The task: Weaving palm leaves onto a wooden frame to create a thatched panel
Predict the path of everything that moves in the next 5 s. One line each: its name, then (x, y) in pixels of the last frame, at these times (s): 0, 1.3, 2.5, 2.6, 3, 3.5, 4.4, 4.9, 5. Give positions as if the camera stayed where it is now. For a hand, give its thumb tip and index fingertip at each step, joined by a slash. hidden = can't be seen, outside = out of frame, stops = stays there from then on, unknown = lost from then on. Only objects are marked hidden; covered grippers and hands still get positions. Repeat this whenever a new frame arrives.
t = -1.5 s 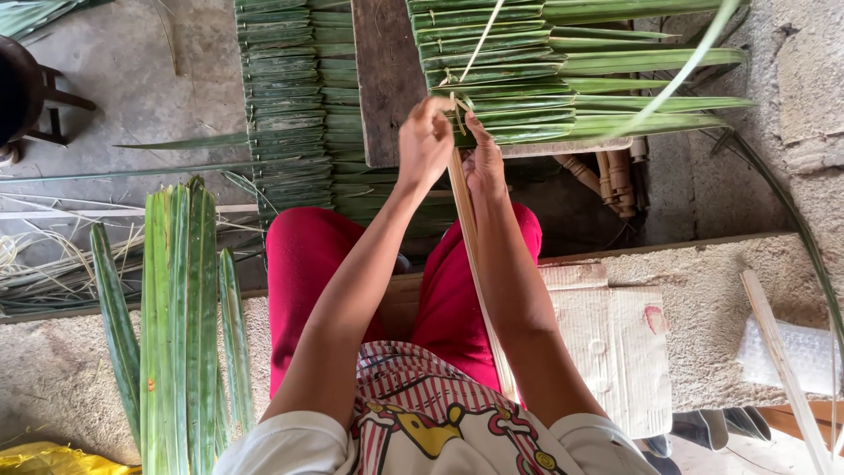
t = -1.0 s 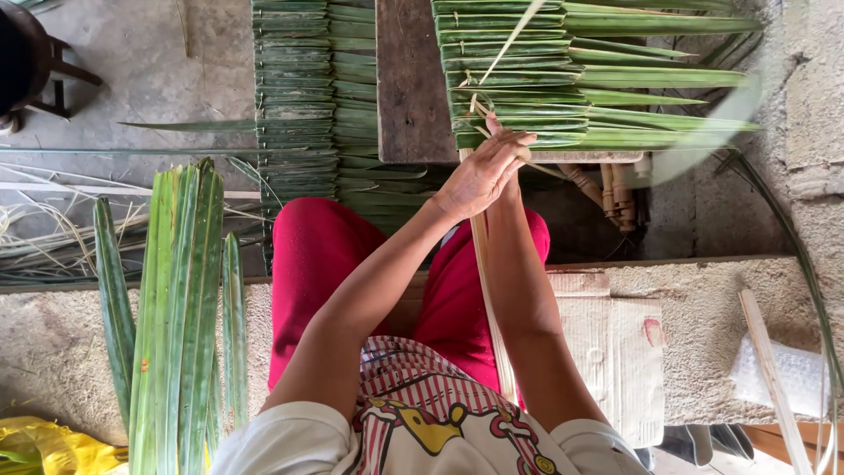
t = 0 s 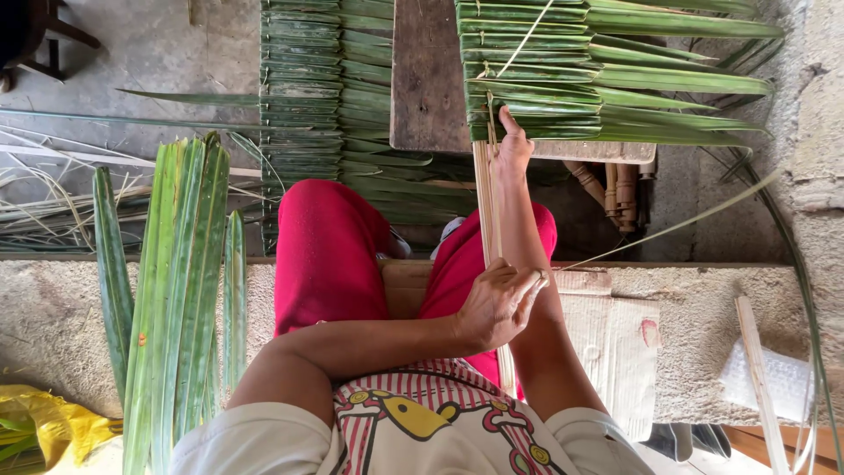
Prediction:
thatched palm panel on wooden slat: (561, 77) (547, 62) (577, 42) (589, 48) (690, 61) (638, 77) (608, 73) (598, 70) (593, 63)
thin pale binding strip: (659, 234) (545, 36) stops
left hand: (542, 282)/(539, 289) (321, 218)/(335, 216) (333, 208)/(345, 207) (331, 208)/(343, 207) (333, 207)/(345, 207) (339, 207)/(350, 207) (325, 206)/(338, 204) (324, 198)/(336, 195) (318, 194)/(330, 191)
right hand: (500, 98)/(515, 124) (493, 187)/(463, 195) (508, 170)/(487, 191) (517, 167)/(502, 191) (601, 180)/(572, 210) (529, 178)/(513, 205) (548, 191)/(516, 183) (532, 187)/(509, 176) (531, 181)/(509, 171)

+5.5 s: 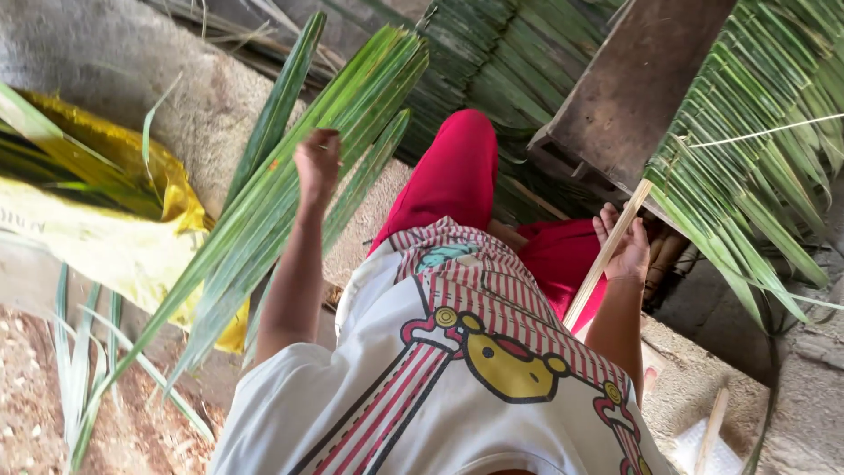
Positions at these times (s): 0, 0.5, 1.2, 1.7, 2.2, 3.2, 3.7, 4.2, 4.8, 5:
thatched palm panel on wooden slat: (752, 152) (726, 144) (725, 143) (732, 137) (737, 136) (732, 173) (721, 198) (709, 198) stops
long green palm leaf: (346, 205) (323, 213) (325, 223) (322, 223) (299, 211) (430, 97) (539, 140) (576, 167) (587, 171) (586, 171)
left hand: (342, 138)/(342, 131) (336, 220)/(321, 212) (343, 233)/(316, 219) (339, 235)/(318, 226) (329, 200)/(323, 187) (460, 112)/(478, 96) (550, 161)/(564, 151) (580, 174)/(592, 165) (589, 179)/(601, 172) (590, 181)/(602, 173)
right hand: (639, 216)/(625, 202) (636, 215)/(623, 201) (636, 214)/(623, 200) (635, 217)/(624, 204) (635, 218)/(623, 203) (616, 224)/(610, 219) (622, 224)/(615, 220) (638, 211)/(624, 214) (643, 214)/(635, 223) (638, 210)/(629, 219)

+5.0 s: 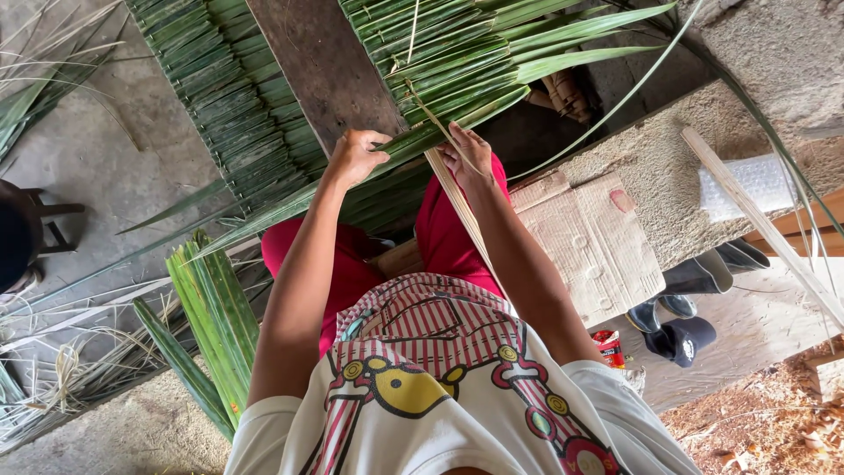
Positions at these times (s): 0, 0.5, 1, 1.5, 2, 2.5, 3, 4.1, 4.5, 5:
long green palm leaf: (376, 158) (384, 152) (422, 138) (457, 129) (473, 113) (471, 120) (465, 109) (469, 98) stops
left hand: (390, 156)/(392, 138) (387, 149)/(390, 135) (411, 151)/(408, 161) (426, 130)/(416, 149) (433, 120)/(419, 136) (430, 135)/(418, 126) (424, 129)/(418, 116) (422, 124)/(421, 139) (419, 121)/(413, 140) (414, 126)/(409, 140)
right hand: (447, 121)/(452, 132) (444, 118)/(450, 125) (443, 122)/(452, 128) (442, 122)/(448, 131) (488, 95)/(485, 115) (485, 111)/(486, 123) (478, 97)/(483, 111) (474, 89)/(478, 104) (439, 108)/(445, 126) (438, 113)/(448, 126)

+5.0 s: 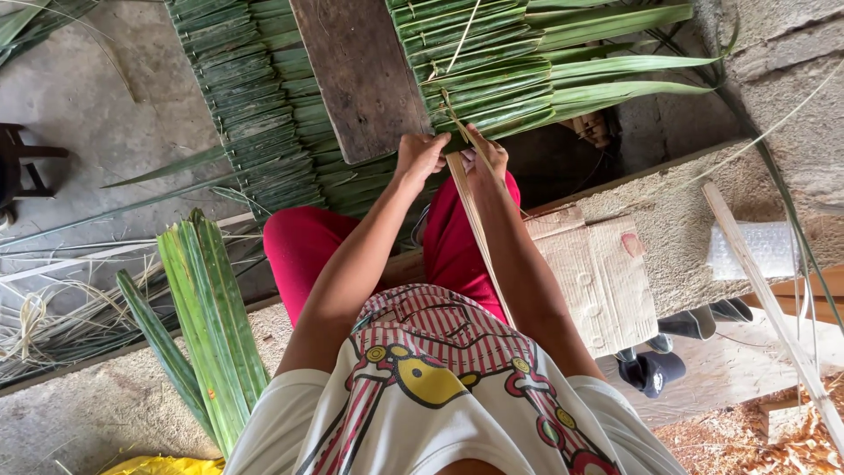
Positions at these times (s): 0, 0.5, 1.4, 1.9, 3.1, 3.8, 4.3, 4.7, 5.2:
thatched palm panel on wooden slat: (504, 66) (509, 69) (508, 70) (508, 66) (515, 16) (489, 17) (493, 31) (482, 32) (480, 38)
thin pale binding strip: (705, 172) (731, 160) (459, 45) (641, 251) (605, 215) stops
long green palm leaf: (508, 116) (514, 122) (516, 118) (513, 117) (539, 89) (531, 103) stops
left hand: (445, 135)/(437, 149) (444, 63)/(450, 70) (457, 116)/(451, 112) (465, 127)/(462, 118) (373, 217)/(369, 213) (264, 309)/(266, 302) (252, 367)/(239, 370) (270, 362)/(246, 371) (254, 367)/(235, 374)
right hand: (469, 123)/(475, 137) (465, 125)/(481, 138) (463, 120)/(475, 127) (467, 121)/(478, 135) (472, 89)/(483, 103) (466, 161)/(447, 160) (472, 158)/(455, 155) (470, 161)/(454, 157) (468, 164)/(456, 166)

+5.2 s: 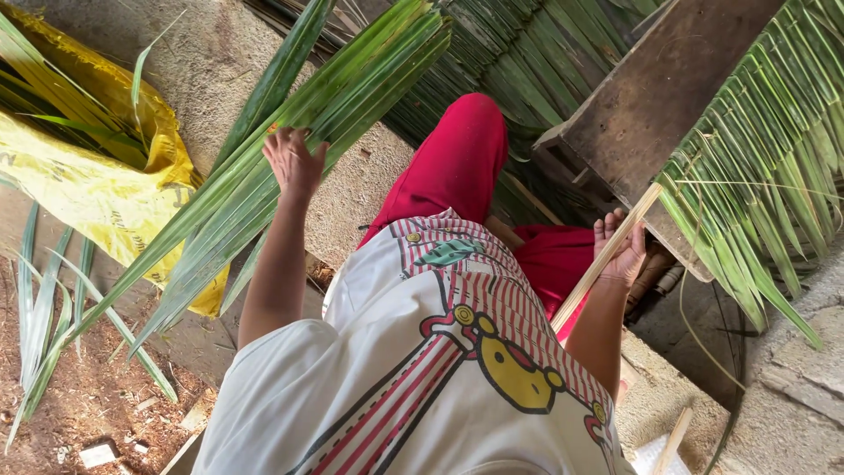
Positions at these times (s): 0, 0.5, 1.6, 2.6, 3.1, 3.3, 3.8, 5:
thatched palm panel on wooden slat: (758, 172) (760, 171) (754, 168) (753, 168) (766, 173) (742, 203) (730, 212) (712, 210)
long green palm leaf: hidden hidden (282, 142) (301, 121) (369, 85) (410, 71) (546, 116) (569, 151)
left hand: (325, 144)/(307, 130) (288, 109)/(288, 119) (345, 149)/(330, 124) (307, 81)/(324, 91) (418, 62)/(403, 79) (475, 109)/(479, 73) (583, 175)/(612, 155) (603, 195)/(606, 176)
right hand: (645, 221)/(630, 212) (646, 220)/(632, 208) (644, 218)/(629, 212) (645, 218)/(628, 210) (644, 221)/(632, 210) (636, 222)/(631, 216) (621, 223)/(617, 217) (648, 204)/(633, 218)

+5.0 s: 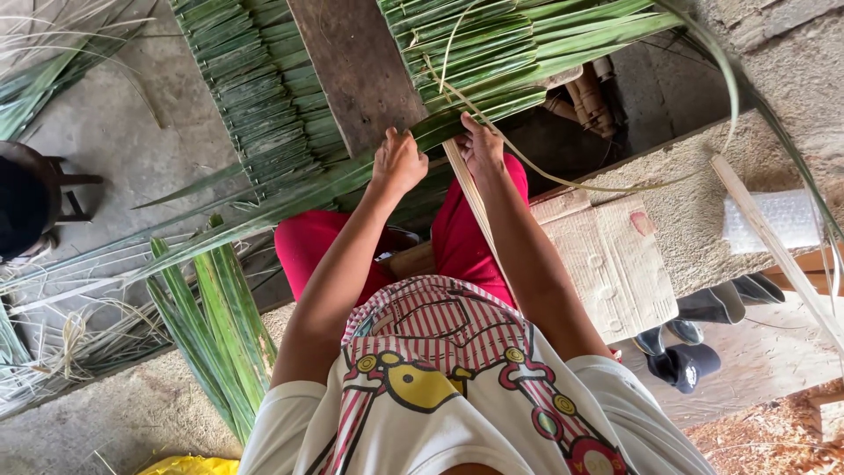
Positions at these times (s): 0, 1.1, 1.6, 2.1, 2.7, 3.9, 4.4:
long green palm leaf: (369, 164) (515, 116) (515, 108) (509, 121) (505, 107) (510, 97) (511, 97)
left hand: (423, 154)/(410, 139) (453, 115)/(427, 133) (452, 113)/(433, 128) (435, 140)/(444, 141) (428, 134)/(450, 138) (428, 110)/(437, 129) (439, 108)/(430, 127)
right hand: (459, 108)/(472, 122) (493, 113)/(487, 138) (511, 94)/(513, 110) (521, 106)/(517, 121) (511, 90)/(509, 110) (515, 86)/(516, 100) (493, 86)/(488, 114)

